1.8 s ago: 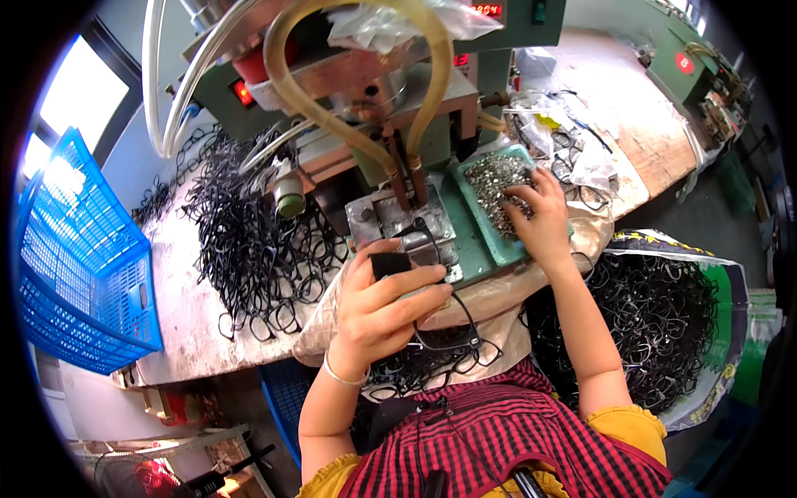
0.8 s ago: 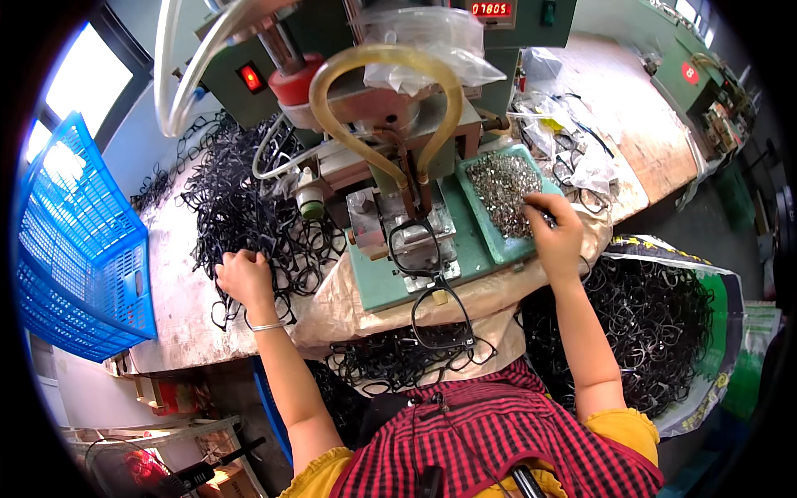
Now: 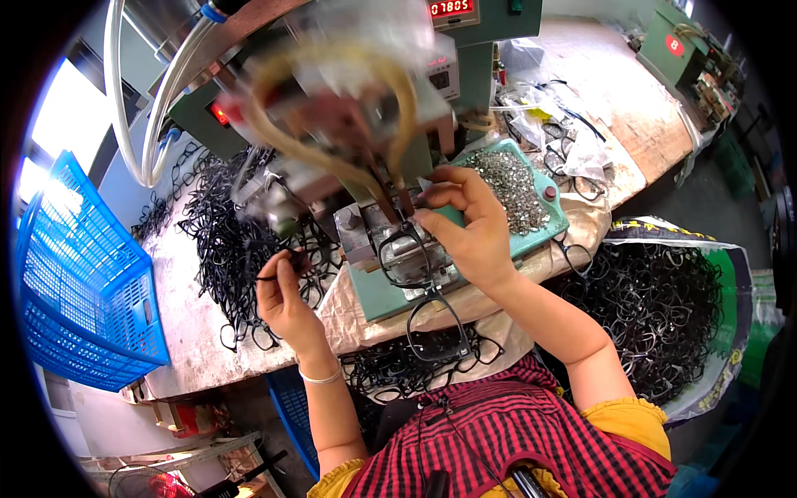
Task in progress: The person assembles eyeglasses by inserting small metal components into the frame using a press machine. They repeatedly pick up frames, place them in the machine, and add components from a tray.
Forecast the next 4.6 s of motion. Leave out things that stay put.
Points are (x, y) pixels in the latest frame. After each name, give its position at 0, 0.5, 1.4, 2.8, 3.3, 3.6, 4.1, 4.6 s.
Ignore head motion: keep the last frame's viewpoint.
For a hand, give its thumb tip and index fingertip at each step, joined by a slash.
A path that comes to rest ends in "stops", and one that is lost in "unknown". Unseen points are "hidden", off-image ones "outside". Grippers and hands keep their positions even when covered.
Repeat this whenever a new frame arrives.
black eyeglass frame: (286, 265) (435, 288) (449, 278) hidden hidden hidden hidden hidden
black eyeglass frame: hidden hidden hidden (384, 316) (432, 292) stops
left hand: (279, 263)/(285, 254) (422, 307)/(434, 293) (260, 321)/(258, 312) (387, 322)/(385, 320) (417, 312)/(435, 292) (425, 324)/(420, 305) (312, 263)/(310, 261) (322, 264)/(312, 263)
right hand: (422, 218)/(430, 178) (493, 199)/(492, 183) (528, 171)/(527, 162) (431, 237)/(427, 182) (490, 206)/(489, 199) (506, 197)/(510, 186) (504, 185)/(504, 174) (459, 207)/(457, 195)

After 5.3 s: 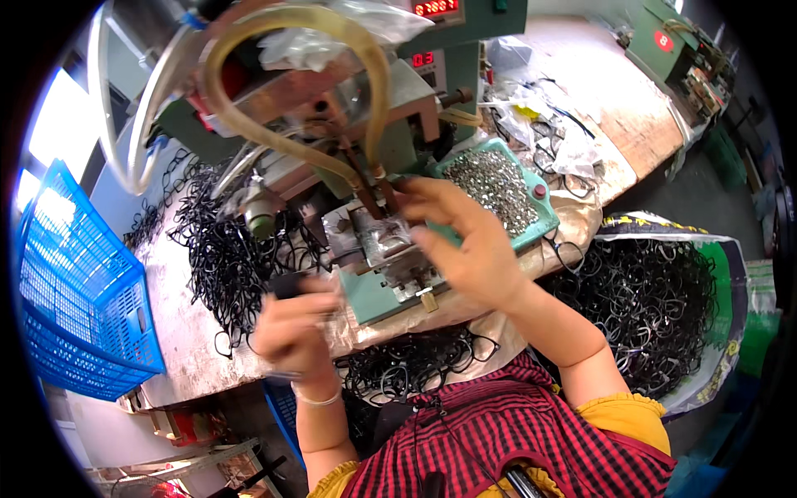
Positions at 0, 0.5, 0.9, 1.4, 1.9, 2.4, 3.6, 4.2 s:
black eyeglass frame: (299, 334) (420, 291) (417, 293) (417, 293) (417, 293) (417, 293) hidden hidden
black eyeglass frame: hidden hidden hidden hidden (238, 256) (268, 340) (423, 288) (423, 288)
left hand: (309, 323)/(315, 321) (415, 304)/(419, 295) (210, 314)/(200, 308) (240, 237)/(234, 243) (234, 252)/(241, 269) (276, 331)/(276, 331) (238, 276)/(228, 261) (205, 253)/(199, 230)
right hand: (421, 228)/(415, 185) (498, 190)/(499, 182) (509, 196)/(509, 187) (528, 213)/(529, 204) (420, 215)/(424, 187) (401, 236)/(410, 181) (482, 179)/(478, 170) (462, 216)/(453, 203)

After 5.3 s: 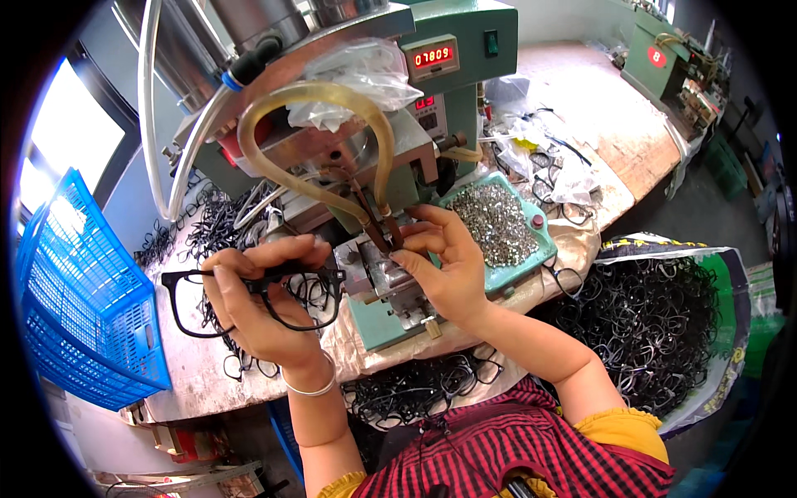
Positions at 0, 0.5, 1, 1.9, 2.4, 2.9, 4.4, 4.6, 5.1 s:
black eyeglass frame: (253, 296) (371, 367) (418, 312) (423, 312) (423, 312) (423, 312) hidden hidden hidden
black eyeglass frame: hidden hidden hidden hidden hidden (247, 312) (419, 316) stops
left hand: (221, 271)/(254, 255) (332, 300)/(368, 311) (415, 277)/(429, 296) (215, 357)/(213, 356) (233, 310)/(227, 300) (240, 291)/(257, 272) (420, 294)/(434, 302) (418, 288)/(439, 302) (315, 331)/(315, 331)
right hand: (396, 257)/(412, 210) (426, 269)/(419, 226) (487, 221)/(488, 212) (495, 214)/(496, 208) (506, 210)/(502, 200) (406, 248)/(416, 202) (488, 234)/(491, 225) (472, 228)/(468, 216) (501, 196)/(498, 185)

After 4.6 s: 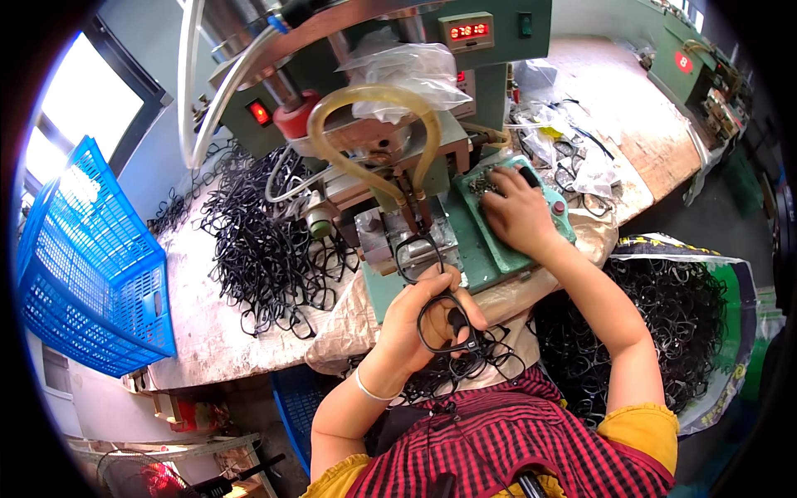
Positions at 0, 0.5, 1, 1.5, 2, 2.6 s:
black eyeglass frame: hidden hidden hidden hidden (274, 240) (344, 321)
left hand: (437, 266)/(457, 282) (328, 306)/(328, 306) (262, 266)/(255, 277) (243, 260)/(241, 278) (297, 236)/(289, 247) (387, 329)/(346, 328)
right hand: (493, 213)/(490, 200) (524, 182)/(522, 172) (539, 222)/(539, 211) (442, 226)/(453, 181) (463, 246)/(459, 212) (524, 226)/(527, 221)

